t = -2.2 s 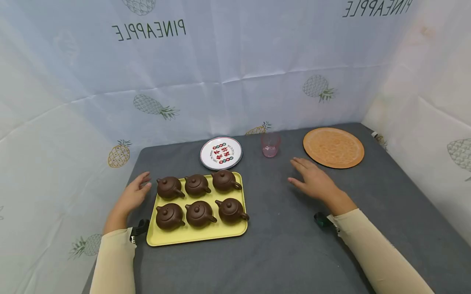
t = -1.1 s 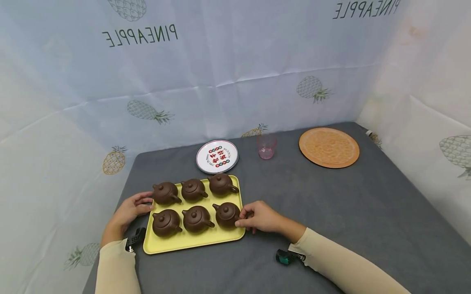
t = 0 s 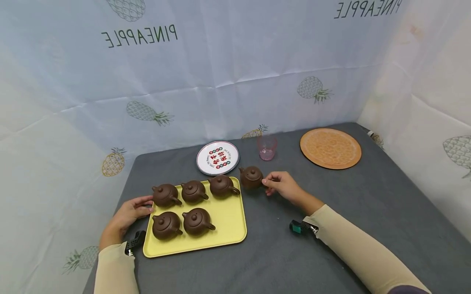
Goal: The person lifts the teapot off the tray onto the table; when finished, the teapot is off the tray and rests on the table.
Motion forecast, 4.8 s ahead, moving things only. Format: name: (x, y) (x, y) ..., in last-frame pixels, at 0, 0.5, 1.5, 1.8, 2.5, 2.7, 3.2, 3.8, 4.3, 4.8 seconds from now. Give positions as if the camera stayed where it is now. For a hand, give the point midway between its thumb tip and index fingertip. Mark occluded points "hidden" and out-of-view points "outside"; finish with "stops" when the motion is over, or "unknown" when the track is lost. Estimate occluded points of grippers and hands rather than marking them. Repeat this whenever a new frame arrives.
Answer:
brown clay teapot: (222, 186) (222, 186) (222, 186) (222, 186) (221, 186) (221, 186) (221, 186) (224, 182) (245, 168) (263, 158)
right hand: (262, 185) (261, 179) (250, 178) (237, 183) (231, 192) (232, 193) (232, 193) (238, 187) (260, 172) (278, 163)

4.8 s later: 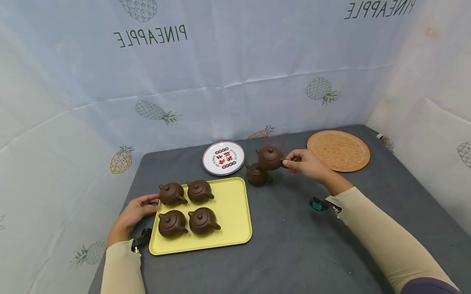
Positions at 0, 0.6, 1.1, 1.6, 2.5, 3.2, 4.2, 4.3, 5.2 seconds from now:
brown clay teapot: (270, 158) (279, 163) (283, 169) stops
brown clay teapot: (202, 220) (202, 220) (202, 220) (202, 220) (202, 220) (202, 220) (202, 222) (203, 220) (234, 189)
right hand: (285, 164) (294, 170) (297, 175) (294, 178) (254, 183) (211, 223) (215, 226) (216, 225) (248, 193)

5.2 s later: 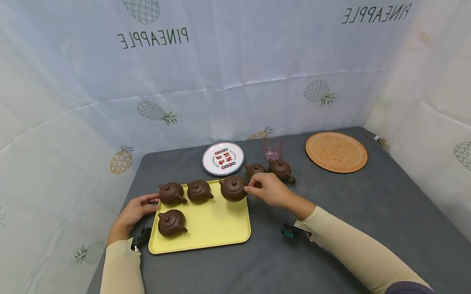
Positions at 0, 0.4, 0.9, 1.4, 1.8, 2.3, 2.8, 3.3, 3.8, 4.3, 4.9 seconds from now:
brown clay teapot: (233, 189) (253, 175) (284, 160) (301, 160) (305, 164) stops
right hand: (248, 193) (267, 178) (299, 165) (316, 165) (319, 169) (318, 173) (319, 167) (274, 163) (228, 183) (213, 193) (206, 196)

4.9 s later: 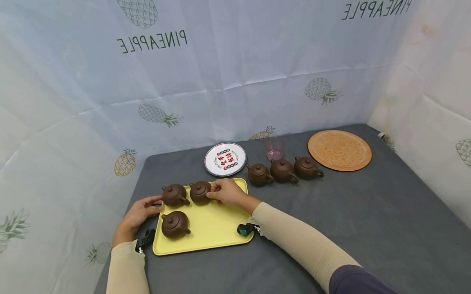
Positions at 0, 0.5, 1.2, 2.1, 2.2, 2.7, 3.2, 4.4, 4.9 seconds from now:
brown clay teapot: (201, 193) (201, 193) (204, 192) (233, 192) (237, 193) (255, 197) (263, 202) stops
right hand: (208, 197) (209, 196) (214, 193) (248, 193) (252, 195) (270, 200) (278, 206) (267, 201) (222, 215)

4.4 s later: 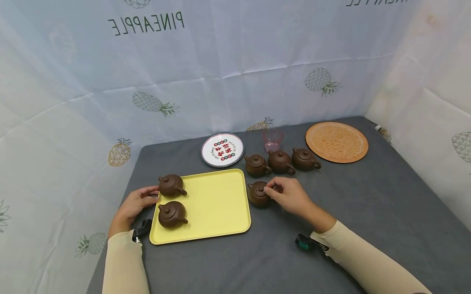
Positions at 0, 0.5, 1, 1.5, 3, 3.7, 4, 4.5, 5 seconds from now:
brown clay teapot: (172, 214) (172, 214) (172, 214) (171, 215) (195, 196) (234, 179) (255, 173) (276, 176) (283, 184)
right hand: (265, 192) (220, 205) (184, 220) (177, 222) (209, 200) (250, 184) (270, 179) (292, 183) (300, 190)

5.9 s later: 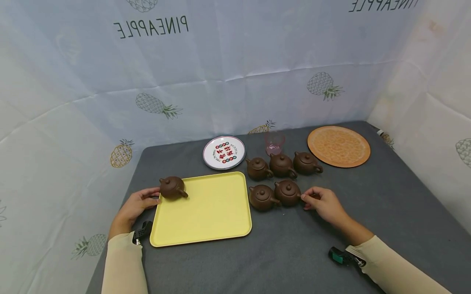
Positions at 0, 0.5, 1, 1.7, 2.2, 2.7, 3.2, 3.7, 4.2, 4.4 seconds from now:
brown clay teapot: (172, 188) (172, 188) (172, 188) (172, 188) (171, 188) (173, 187) (176, 188) (178, 189) (185, 188) (190, 187)
right hand: (303, 199) (306, 189) (255, 190) (195, 190) (176, 194) (179, 198) (184, 197) (188, 198) (198, 194) (206, 193)

